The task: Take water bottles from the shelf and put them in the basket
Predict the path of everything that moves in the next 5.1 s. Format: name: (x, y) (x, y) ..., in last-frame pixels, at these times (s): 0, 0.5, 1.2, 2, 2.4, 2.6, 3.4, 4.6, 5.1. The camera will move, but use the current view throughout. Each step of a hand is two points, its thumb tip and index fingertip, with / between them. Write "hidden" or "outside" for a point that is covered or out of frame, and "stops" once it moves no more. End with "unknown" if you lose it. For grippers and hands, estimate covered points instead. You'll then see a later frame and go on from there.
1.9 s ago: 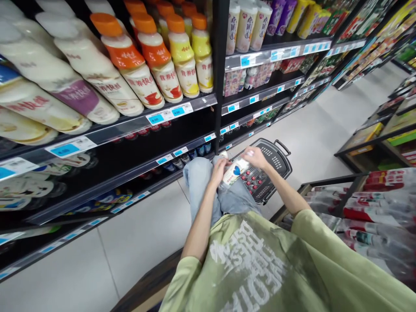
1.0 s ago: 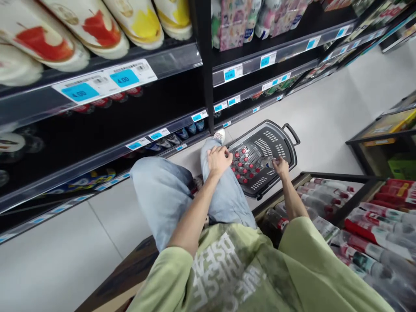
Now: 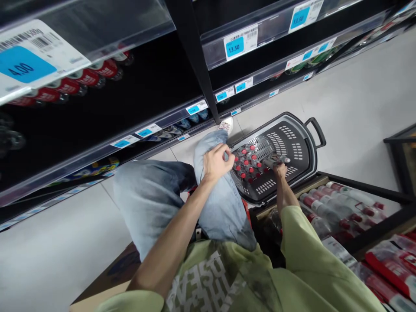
left hand: (229, 154)/(228, 157) (230, 155)/(229, 158) (234, 155)/(234, 157) (208, 173)/(211, 172) (198, 176)/(202, 176) (198, 178)/(202, 176) (199, 179)/(201, 178) outside unknown
right hand: (275, 166)/(277, 165) (275, 165)/(277, 165) (277, 163)/(275, 164) (212, 182)/(215, 164) (205, 172)/(205, 150) (204, 171)/(205, 149) (203, 171)/(206, 148) (197, 162)/(206, 151) (192, 159)/(200, 150)

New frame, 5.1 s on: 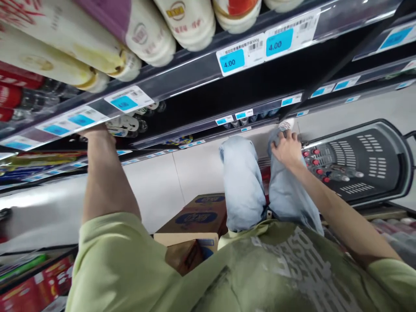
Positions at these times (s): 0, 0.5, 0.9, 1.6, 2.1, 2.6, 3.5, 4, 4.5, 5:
pink-capped water bottle with white patterned label: hidden (139, 131) (180, 140) (287, 164) (268, 158) (270, 152) stops
right hand: (273, 142)/(279, 137) (270, 143)/(275, 138) (273, 147)/(277, 138) (270, 170)/(278, 157) (263, 177)/(269, 166) (269, 168)/(273, 156) (264, 173)/(271, 162) stops

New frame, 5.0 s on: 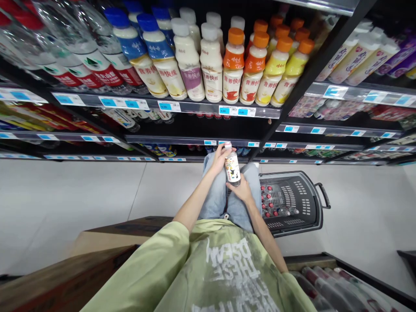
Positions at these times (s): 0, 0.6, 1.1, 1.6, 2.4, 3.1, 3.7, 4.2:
pink-capped water bottle with white patterned label: (232, 166) (240, 175) (252, 183) (256, 186) (275, 191) (291, 205) (282, 204) (282, 204)
left hand: (232, 149)/(229, 146) (242, 178)/(241, 172) (244, 188)/(251, 178) (245, 190)/(255, 177) (250, 186)/(258, 177) (250, 187)/(255, 186) (251, 180)/(254, 180) (252, 178)/(254, 180)
right hand: (226, 184)/(234, 176) (230, 187)/(232, 177) (243, 185)/(248, 180) (249, 181)/(250, 183) (295, 203)/(293, 208) (302, 208)/(303, 212) (280, 202)/(282, 205) (279, 202)/(282, 204)

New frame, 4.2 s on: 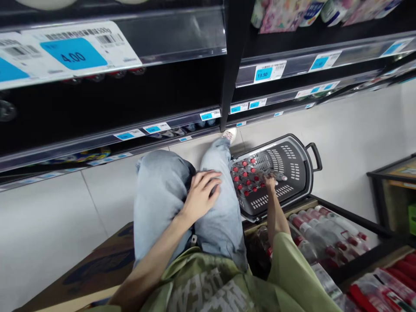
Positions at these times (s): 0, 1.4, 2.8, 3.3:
pink-capped water bottle with white patterned label: (266, 179) (267, 196) stops
left hand: (217, 185)/(222, 184) (203, 193)/(204, 170) (205, 195)/(205, 172) (172, 190)/(183, 181)
right hand: (263, 174)/(267, 173) (206, 166)/(208, 156) (207, 166)/(210, 157) (203, 168)/(210, 158)

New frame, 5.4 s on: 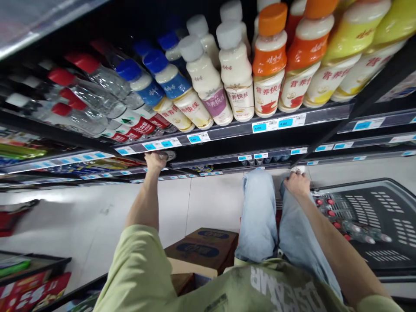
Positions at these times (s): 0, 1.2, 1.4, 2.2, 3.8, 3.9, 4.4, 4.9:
pink-capped water bottle with colourful white label: (164, 157) (287, 217) (287, 202) (283, 199) (284, 196) (284, 196) (284, 196) (292, 192)
left hand: (174, 155)/(167, 158) (303, 215)/(291, 210) (296, 175)/(290, 176) (282, 176)/(282, 164) stops
right hand: (287, 177)/(292, 177) (273, 229)/(277, 204) (275, 227)/(279, 207) unknown

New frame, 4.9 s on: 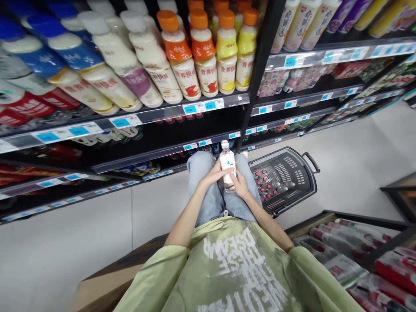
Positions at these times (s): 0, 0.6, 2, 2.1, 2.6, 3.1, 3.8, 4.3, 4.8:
pink-capped water bottle with colourful white label: (228, 166) (238, 171) (237, 178) (237, 179) (238, 176) (239, 172) (246, 174) (251, 181) (274, 181)
right hand: (228, 173)/(228, 174) (246, 164)/(246, 165) (252, 160)/(247, 164) (251, 161)/(248, 164) (247, 163)/(249, 163) (251, 162)/(256, 164) (262, 170)/(262, 177) (267, 185)/(269, 188) (293, 188)/(292, 192)

